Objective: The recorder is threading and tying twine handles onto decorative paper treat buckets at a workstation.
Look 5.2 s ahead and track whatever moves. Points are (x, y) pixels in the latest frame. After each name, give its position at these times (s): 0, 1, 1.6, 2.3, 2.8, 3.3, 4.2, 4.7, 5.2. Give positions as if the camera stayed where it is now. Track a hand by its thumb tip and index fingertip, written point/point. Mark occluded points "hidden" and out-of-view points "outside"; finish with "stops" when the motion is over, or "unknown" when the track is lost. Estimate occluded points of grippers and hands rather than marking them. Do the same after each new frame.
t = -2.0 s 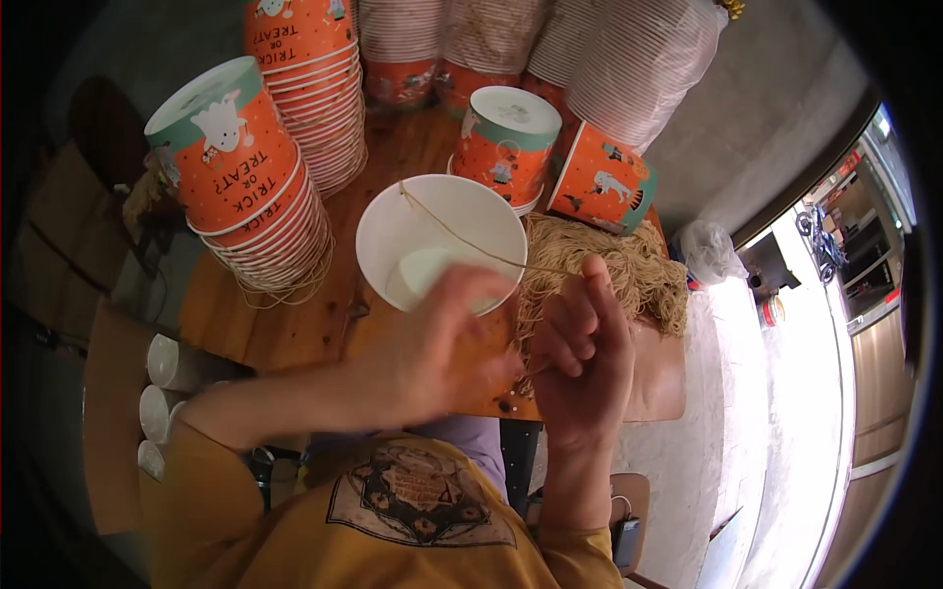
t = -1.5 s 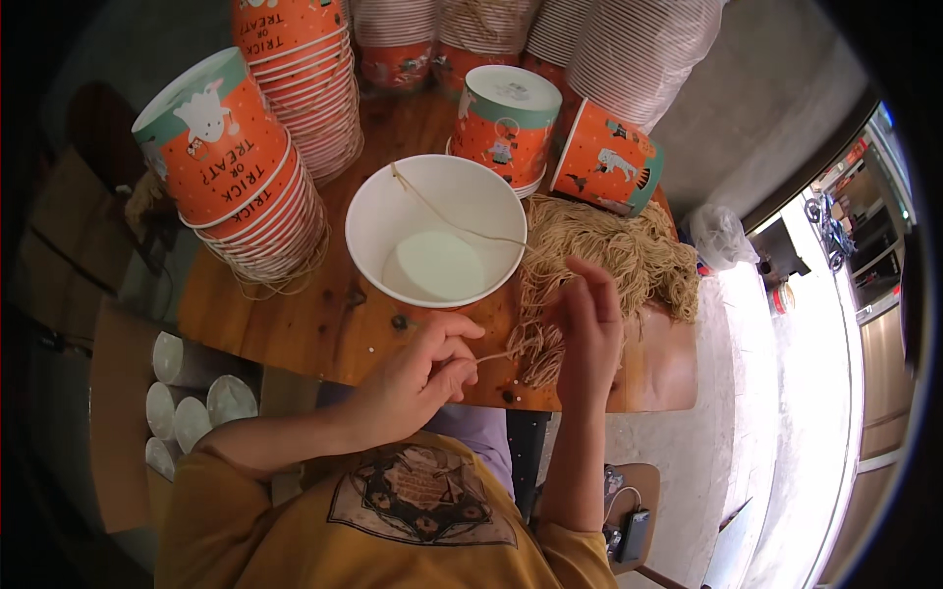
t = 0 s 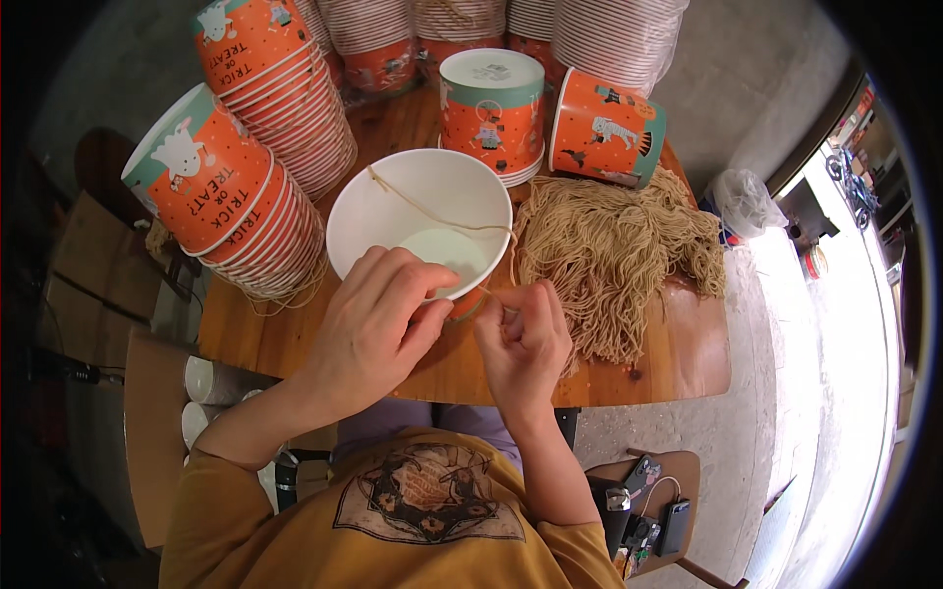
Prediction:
orange paper treat bucket: (421, 228) (394, 218) stops
tan twine strand: (474, 230) (487, 218) (509, 262) (525, 249) (527, 260) (513, 272) (506, 272) (497, 271) (489, 269)
left hand: (437, 308)/(445, 279) (473, 270)/(469, 265) (508, 261)/(512, 262) (524, 270)/(522, 291) (523, 271)/(525, 285) (500, 272)/(518, 265) (494, 281)/(503, 260) (484, 293)/(504, 255) (485, 276)/(524, 204)
right hand: (491, 306)/(503, 308) (487, 289)/(502, 286) (530, 299)/(536, 298) (541, 266)/(545, 252) (532, 290)/(537, 281) (522, 307)/(518, 284) (511, 291)/(520, 277) (513, 297)/(515, 279) (508, 277)/(513, 271)

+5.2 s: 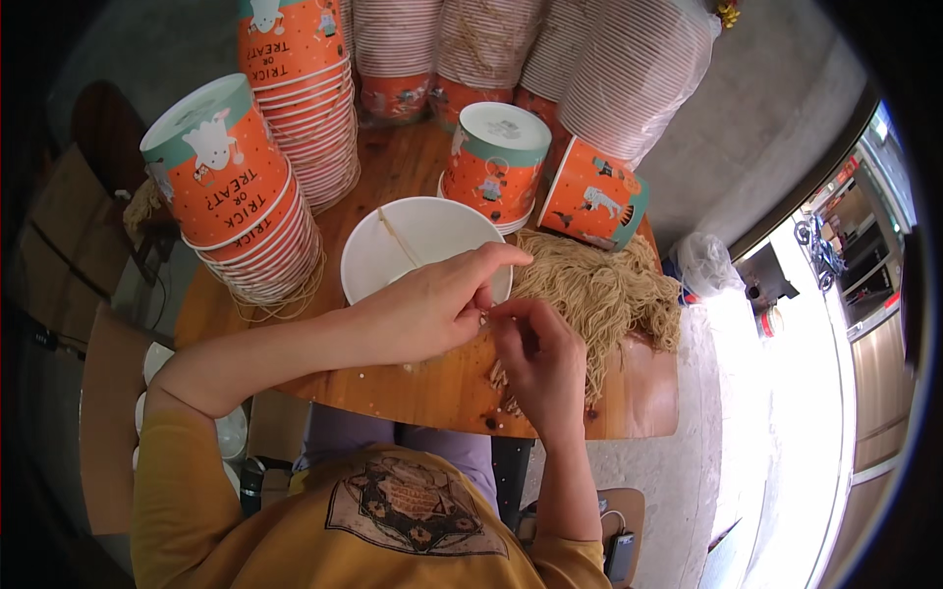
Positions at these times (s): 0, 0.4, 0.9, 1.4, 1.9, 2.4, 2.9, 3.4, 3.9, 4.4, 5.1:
left hand: (480, 317)/(523, 261) (478, 313)/(540, 259) (472, 314)/(540, 255) (466, 321)/(484, 296) (469, 325)/(464, 311) (463, 319)/(476, 303) (472, 322)/(477, 307) (468, 320)/(467, 305) (469, 321)/(463, 307) (477, 329)/(484, 297) (482, 322)/(484, 289)
right hand: (500, 321)/(504, 316) (495, 318)/(500, 316) (496, 316)/(500, 309) (490, 314)/(492, 310) (490, 320)/(494, 316) (490, 321)/(495, 318) (488, 322)/(493, 318) (484, 328)/(492, 322) (480, 334)/(491, 326) (488, 328)/(494, 329) (503, 339)/(500, 322)

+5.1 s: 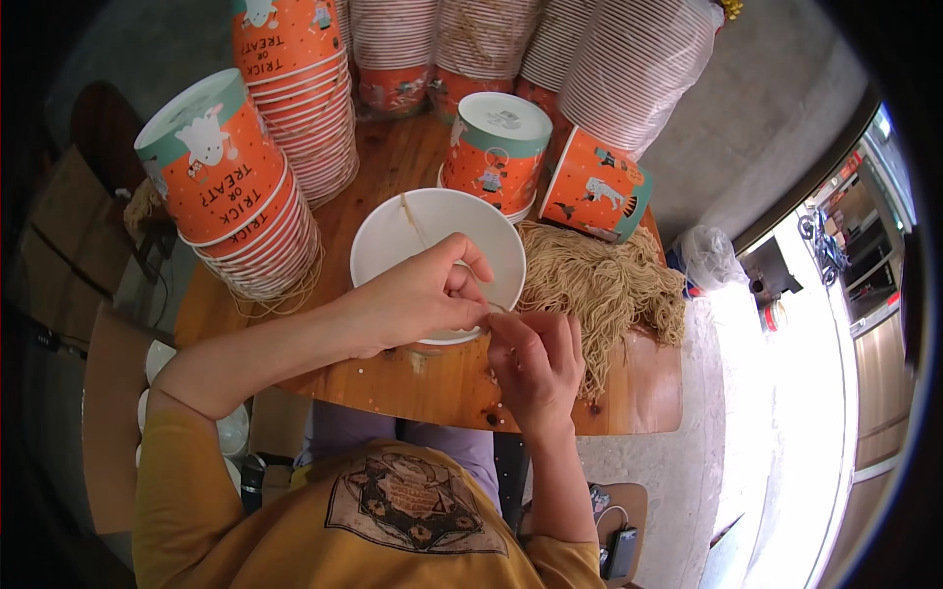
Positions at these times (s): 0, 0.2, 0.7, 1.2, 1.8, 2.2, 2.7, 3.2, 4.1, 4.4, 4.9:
tan twine strand: (494, 309) (497, 308) (492, 309) (493, 315) (492, 320) (496, 321) (500, 322) (497, 322) (497, 323) (506, 311) (475, 276)
left hand: (482, 317)/(484, 282) (482, 315)/(485, 283) (482, 316)/(484, 281) (485, 327)/(491, 292) (482, 327)/(489, 295) (484, 326)/(490, 294) (488, 326)/(487, 296) (483, 335)/(498, 300) (479, 332)/(497, 296) (475, 325)/(485, 296) (439, 348)/(447, 334)
right hand: (504, 334)/(501, 316) (506, 334)/(500, 315) (498, 330)/(506, 319) (500, 324)/(505, 322) (508, 322)/(504, 323) (505, 324)/(504, 319) (506, 326)/(511, 319) (517, 323)/(517, 321) (507, 337)/(514, 323) (518, 341)/(526, 329) (520, 302)/(519, 290)

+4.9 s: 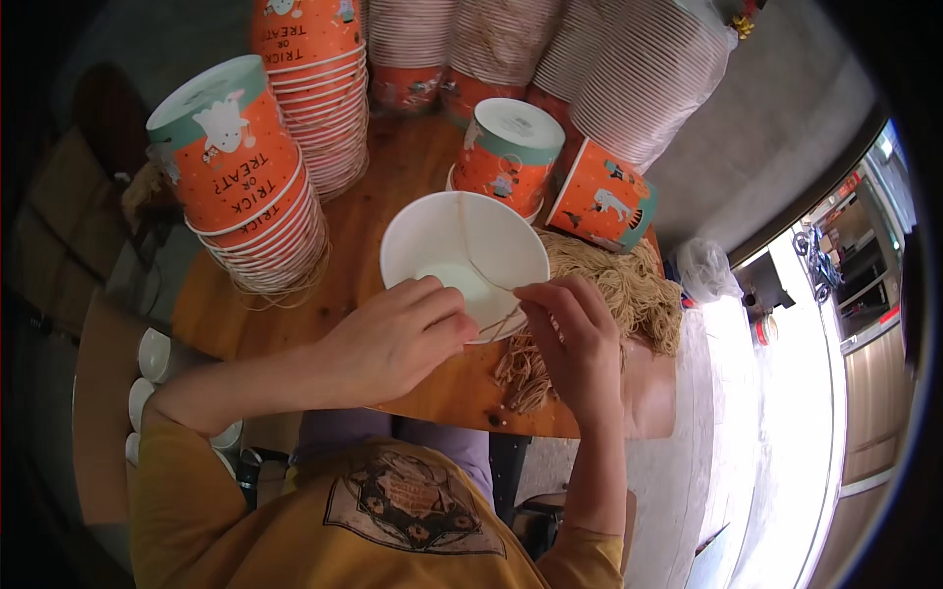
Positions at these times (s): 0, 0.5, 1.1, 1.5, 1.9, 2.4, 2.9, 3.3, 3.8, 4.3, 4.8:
orange paper treat bucket: (464, 265) (464, 265) (449, 257) (435, 261) (249, 339) (187, 106) (229, 140) stops
orange paper treat bucket: (601, 197) (601, 197) (601, 197) (601, 197) (601, 197) (601, 197) (601, 197) (599, 195) (663, 203) (468, 254) (456, 252)
tan twine strand: (488, 280) (463, 256) (459, 261) (462, 235) (397, 216) (325, 198) (268, 186) hidden hidden hidden hidden
left hand: (449, 349)/(459, 335) (452, 298)/(438, 298) (442, 342)/(439, 325) (417, 340)/(417, 325) (173, 205)/(188, 142) (110, 262)/(116, 231) (251, 234)/(257, 218) (564, 171)/(553, 158) (616, 179)/(621, 170) (420, 291)/(439, 280) (486, 380)/(504, 331)
right hand: (530, 307)/(531, 295) (476, 277)/(482, 278) (471, 258)/(484, 266) (472, 275)/(479, 256) (373, 271)/(373, 277) (275, 105)/(270, 132) (325, 141)/(326, 162) (387, 310)/(382, 299) (606, 349)/(608, 338) (605, 322)/(602, 312) (554, 350)/(556, 332)

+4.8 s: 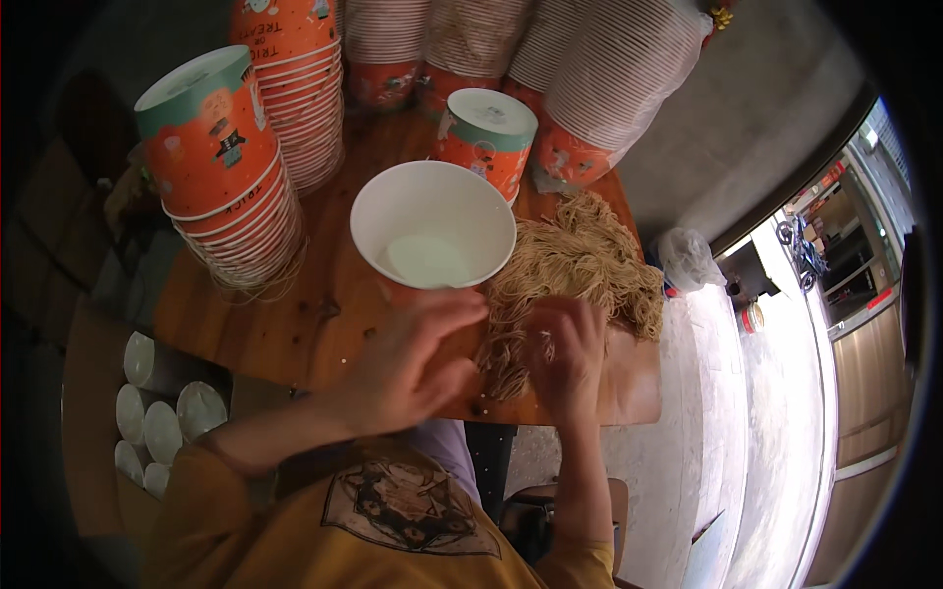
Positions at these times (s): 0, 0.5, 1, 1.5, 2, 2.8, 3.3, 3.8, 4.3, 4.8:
orange paper treat bucket: (432, 231) (432, 231) (432, 231) (432, 234) (400, 264) (395, 259) (383, 262) (383, 250) (387, 243) (383, 239)
tan twine strand: (542, 342) (458, 357) (429, 357) (506, 341) (470, 326) (455, 303) (439, 297) (415, 298) (416, 289) (430, 295)
left hand: (465, 365)/(481, 313) (421, 370)/(426, 367) (411, 359)/(407, 348) (449, 295)/(461, 269) (308, 291)/(322, 290) (390, 302)/(426, 265) (364, 295)/(412, 259) (374, 287)/(409, 262) (395, 287)/(424, 263) (410, 290)/(439, 274)
right hand: (535, 335)/(536, 316) (510, 350)/(510, 339) (430, 373)/(436, 352) (515, 344)/(511, 349) (480, 336)/(479, 337) (454, 311)/(462, 314) (440, 306)/(449, 308) (417, 313)/(428, 309) (423, 303)/(432, 298) (433, 300)/(441, 299)

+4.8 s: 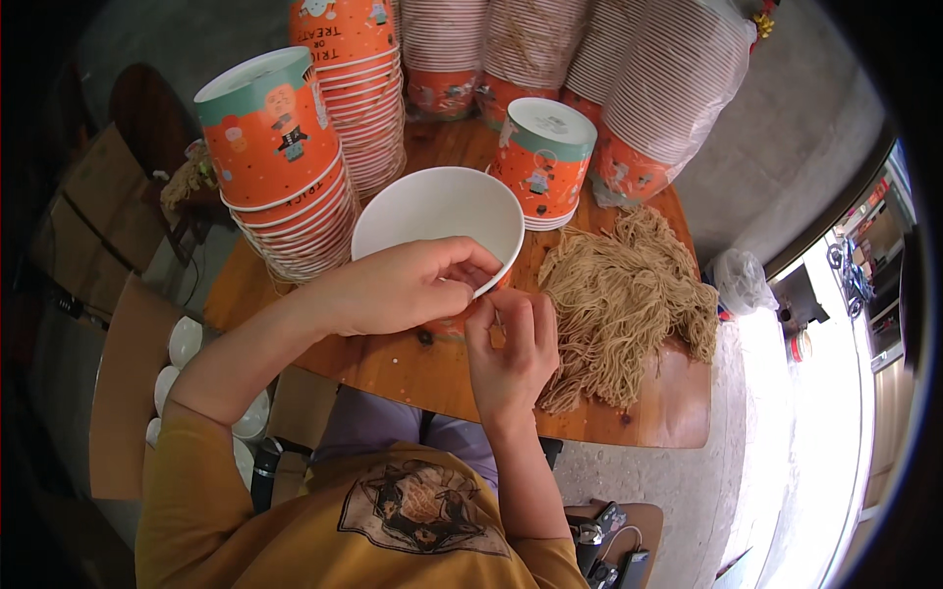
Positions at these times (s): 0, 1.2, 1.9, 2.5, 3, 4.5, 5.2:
orange paper treat bucket: (441, 240) (406, 254) (409, 248) (409, 248) (407, 250) (421, 253) (423, 250)
tan twine strand: (485, 299) hidden (502, 325) (478, 336) (468, 302) hidden (493, 286)
left hand: (465, 292)/(495, 278) (463, 300)/(455, 311) (496, 343)/(493, 319) (464, 339)/(463, 320) (449, 317)/(462, 285) (467, 296)/(457, 300) (464, 275)/(449, 277)
right hand: (488, 305)/(496, 304) (481, 307)/(486, 296) (499, 336)/(507, 330) (479, 338)/(479, 339) (471, 306)/(477, 308) (473, 320)/(484, 320) (531, 298)/(532, 297)

